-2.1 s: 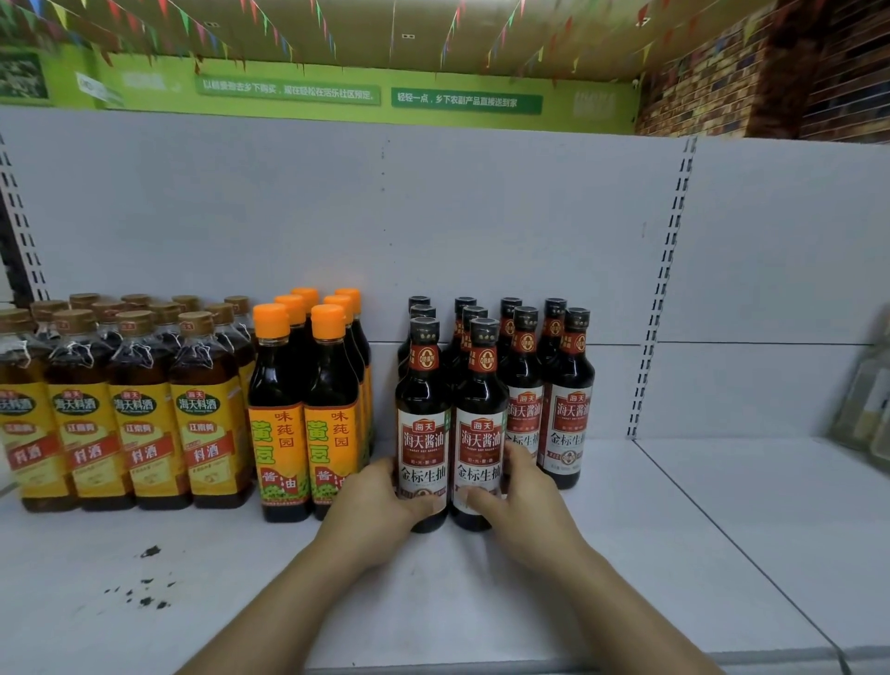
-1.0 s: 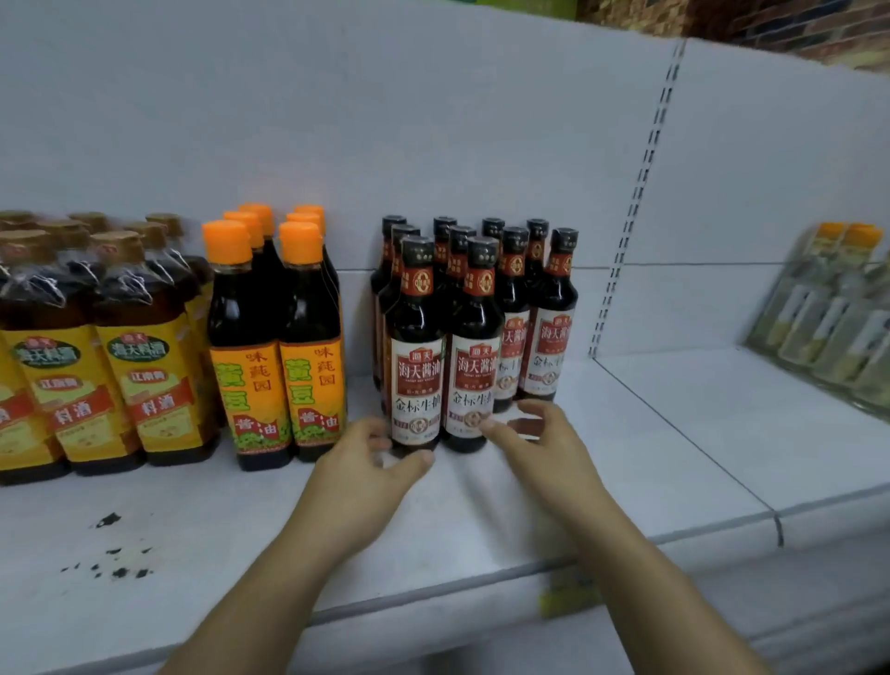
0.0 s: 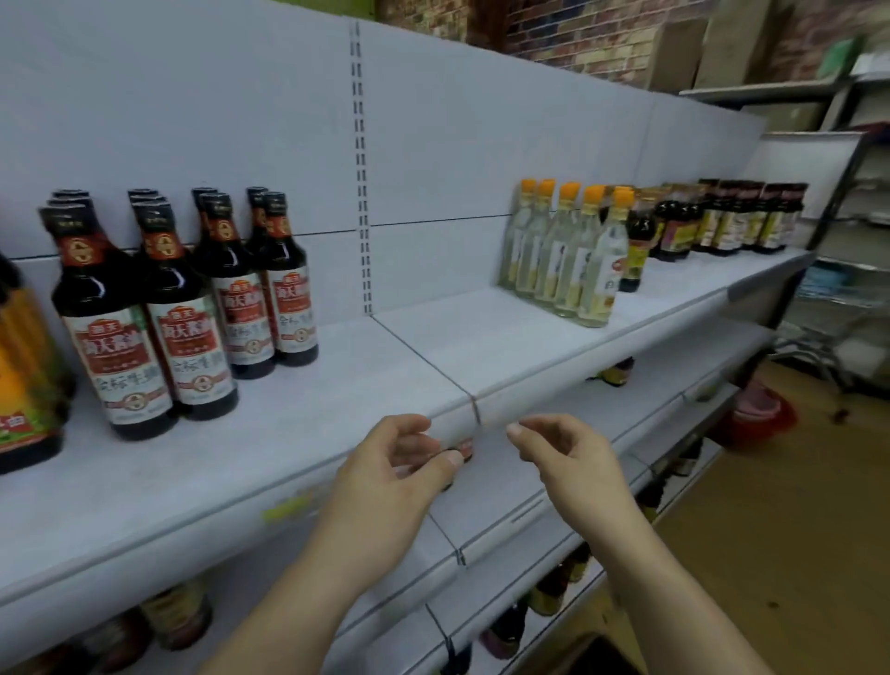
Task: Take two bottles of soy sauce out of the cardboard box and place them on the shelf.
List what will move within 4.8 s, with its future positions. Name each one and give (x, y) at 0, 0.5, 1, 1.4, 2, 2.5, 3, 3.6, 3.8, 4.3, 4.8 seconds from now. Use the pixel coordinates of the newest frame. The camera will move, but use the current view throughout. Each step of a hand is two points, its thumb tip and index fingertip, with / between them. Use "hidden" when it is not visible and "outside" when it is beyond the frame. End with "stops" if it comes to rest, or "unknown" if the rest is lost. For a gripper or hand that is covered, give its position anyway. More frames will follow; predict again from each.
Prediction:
dark soy sauce bottle with red and white label: hidden hidden (598, 669) (598, 669) (598, 669) outside outside outside outside outside outside
left hand: (462, 453)/(436, 425) (690, 512)/(673, 501) (696, 553)/(689, 544) (652, 585)/(645, 576) outside/(599, 669) outside outside outside outside outside/(606, 674) outside/(627, 667)
right hand: (512, 424)/(519, 422) (742, 490)/(737, 492) (756, 563)/(765, 570) (696, 616)/(708, 623) outside outside outside outside outside outside outside

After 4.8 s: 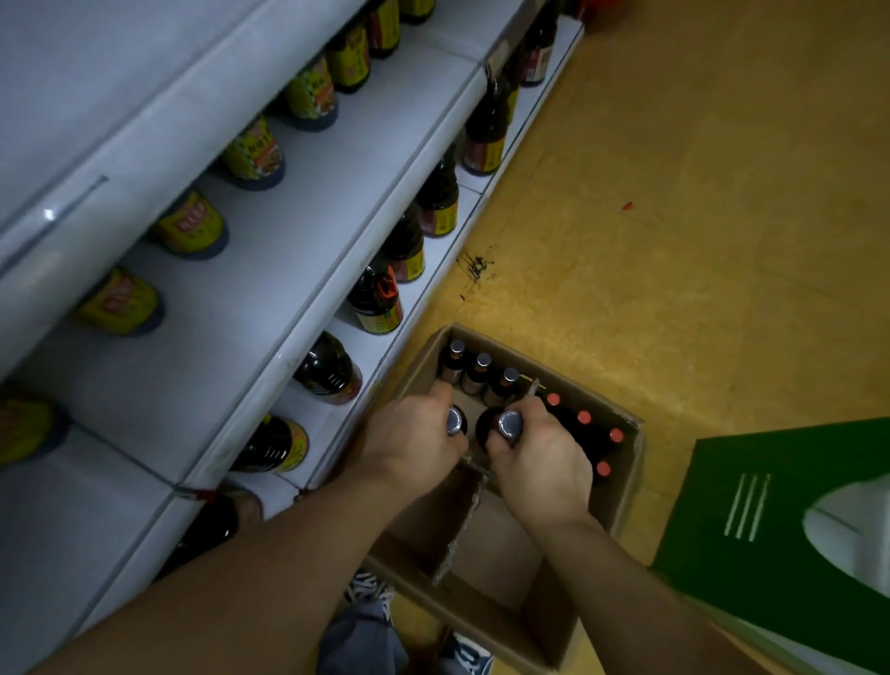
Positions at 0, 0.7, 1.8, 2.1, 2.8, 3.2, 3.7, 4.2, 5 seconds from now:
dark soy sauce bottle with red and white label: (455, 420) (478, 490) hidden hidden hidden hidden hidden hidden hidden
dark soy sauce bottle with red and white label: (498, 427) (589, 505) hidden hidden hidden hidden hidden hidden hidden
left hand: (462, 423)/(448, 407) (500, 491)/(460, 474) unknown
right hand: (495, 428)/(507, 416) (582, 485)/(609, 468) unknown

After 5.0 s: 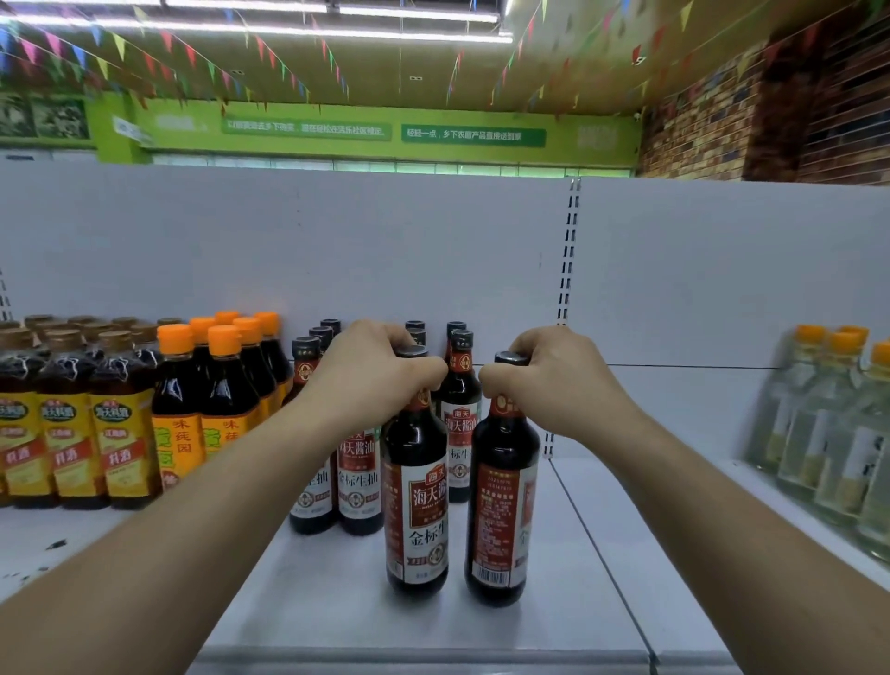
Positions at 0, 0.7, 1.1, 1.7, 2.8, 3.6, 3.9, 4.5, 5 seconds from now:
dark soy sauce bottle with red and white label: (416, 483) (419, 481) (423, 481) (418, 481) (422, 466) (420, 450) (417, 444) (414, 439) (413, 438)
dark soy sauce bottle with red and white label: (502, 487) (489, 486) (489, 486) (484, 480) (483, 467) (473, 450) (470, 445) stops
left hand: (440, 367)/(421, 378) (443, 383)/(434, 387) (449, 442)/(401, 406) (452, 566)/(402, 496) (438, 539)/(404, 518) (436, 516)/(406, 513) (432, 506)/(401, 509) (428, 501)/(400, 506) (429, 503)/(401, 517)
right hand: (486, 376)/(503, 385) (473, 393)/(491, 392) (488, 527)/(494, 457) (468, 560)/(487, 493) (466, 553)/(494, 500) (459, 526)/(486, 490) (454, 517)/(483, 490) (447, 508)/(478, 485) (448, 515)/(478, 488)

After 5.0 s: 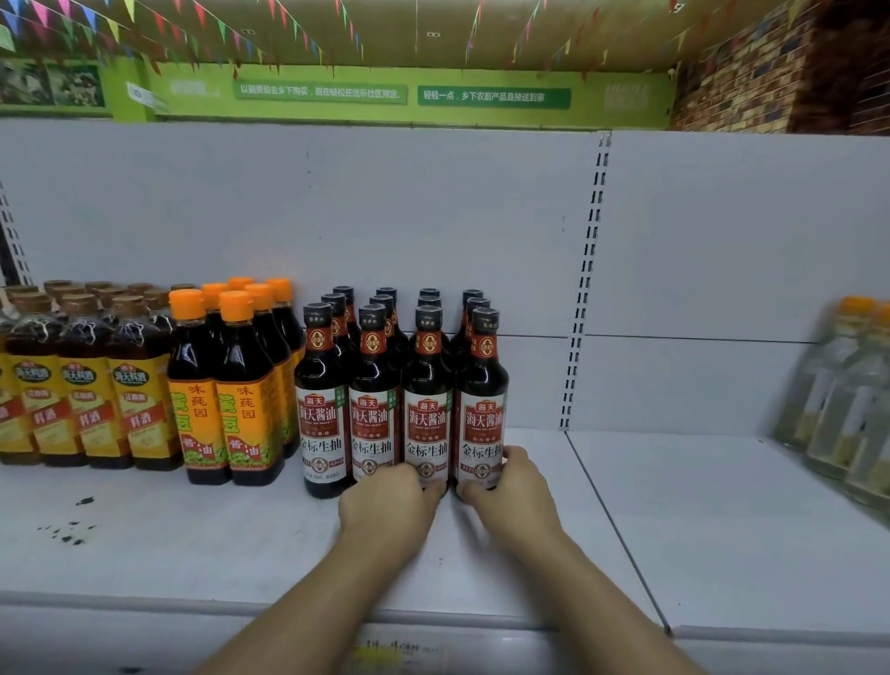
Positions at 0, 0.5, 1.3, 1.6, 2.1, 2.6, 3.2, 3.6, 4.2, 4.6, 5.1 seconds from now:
left hand: (443, 473)/(415, 486) (403, 470)/(396, 486) (313, 564)/(317, 556) (383, 610)/(386, 593) outside outside outside outside outside outside outside
right hand: (462, 486)/(492, 459) (451, 486)/(475, 484) (397, 564)/(415, 576) (472, 632)/(485, 642) outside outside outside outside outside outside outside

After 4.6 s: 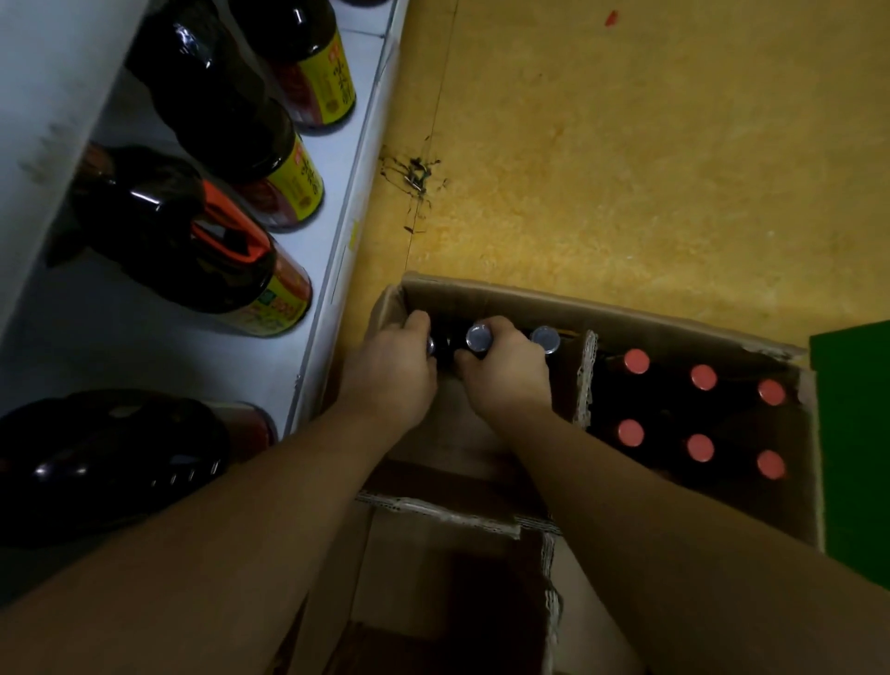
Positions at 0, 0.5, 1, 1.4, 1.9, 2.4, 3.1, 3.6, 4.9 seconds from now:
dark soy sauce bottle with red and white label: (432, 347) (421, 421) (408, 466) (402, 494) (372, 598) hidden hidden hidden hidden
dark soy sauce bottle with red and white label: (471, 344) (473, 442) (476, 477) (489, 509) (600, 615) hidden hidden hidden hidden
left hand: (435, 351)/(430, 331) (425, 424)/(419, 395) (416, 473)/(409, 434) (411, 498)/(402, 456) (395, 606)/(355, 572) unknown
right hand: (462, 349)/(477, 326) (465, 457)/(479, 428) (465, 493)/(483, 466) (476, 529)/(491, 488) (584, 644)/(609, 547) unknown

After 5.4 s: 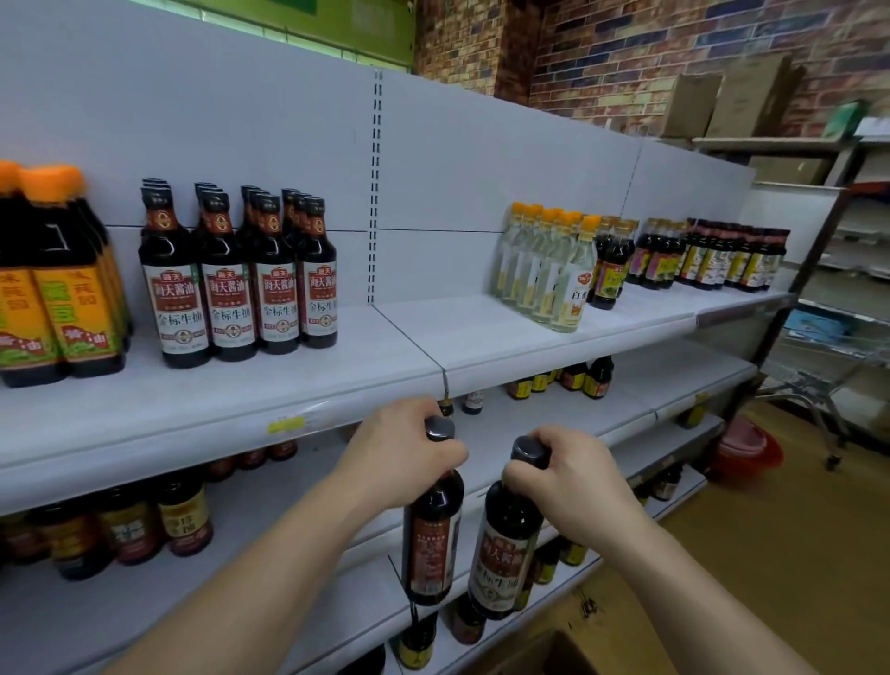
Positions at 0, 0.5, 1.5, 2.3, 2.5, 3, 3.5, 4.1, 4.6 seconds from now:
dark soy sauce bottle with red and white label: (432, 522) (317, 494) (204, 399) (203, 327) (184, 312) (162, 295) stops
dark soy sauce bottle with red and white label: (508, 536) (410, 504) (293, 381) (287, 315) (271, 303) (242, 292) (232, 295) (229, 292) (238, 304)
left hand: (459, 443)/(441, 440) (355, 397)/(341, 394) (222, 299)/(205, 301) (199, 227)/(192, 233) (187, 214)/(177, 219) (170, 206)/(163, 209) (170, 222)/(169, 226) (190, 238)/(168, 220) (173, 243)/(166, 236)
right hand: (508, 464)/(533, 472) (414, 417)/(444, 421) (277, 297)/(305, 299) (262, 223)/(280, 232) (246, 211)/(268, 222) (216, 207)/(239, 216) (211, 219)/(230, 228) (211, 250)/(237, 248) (226, 344)/(246, 307)

